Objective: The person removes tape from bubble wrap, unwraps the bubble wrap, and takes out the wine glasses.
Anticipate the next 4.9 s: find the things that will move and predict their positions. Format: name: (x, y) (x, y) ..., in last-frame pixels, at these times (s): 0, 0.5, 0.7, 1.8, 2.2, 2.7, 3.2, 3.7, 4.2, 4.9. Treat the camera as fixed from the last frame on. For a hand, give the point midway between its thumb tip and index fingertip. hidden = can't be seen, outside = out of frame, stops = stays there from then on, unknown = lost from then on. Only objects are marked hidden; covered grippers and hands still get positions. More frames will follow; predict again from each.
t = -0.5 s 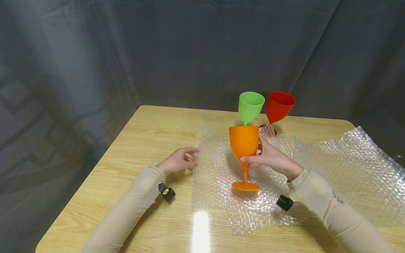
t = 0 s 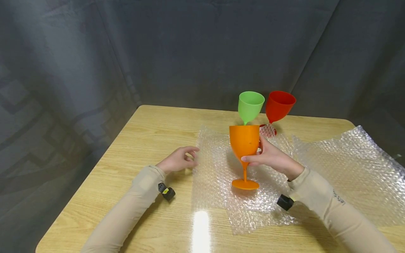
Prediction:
orange plastic wine glass: (245, 151) (245, 150) (245, 149) (245, 147) (245, 146) (245, 145) (244, 144) (244, 144) stops

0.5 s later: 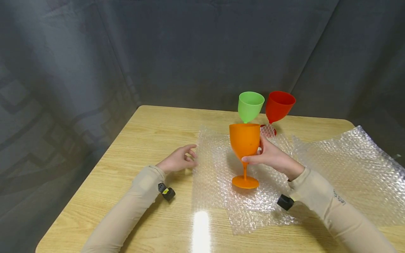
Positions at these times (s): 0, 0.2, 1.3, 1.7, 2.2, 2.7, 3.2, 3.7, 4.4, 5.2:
orange plastic wine glass: (245, 150) (245, 150) (245, 148) (245, 146) (245, 146) (244, 145) (244, 144) (244, 143) (243, 141) (241, 139)

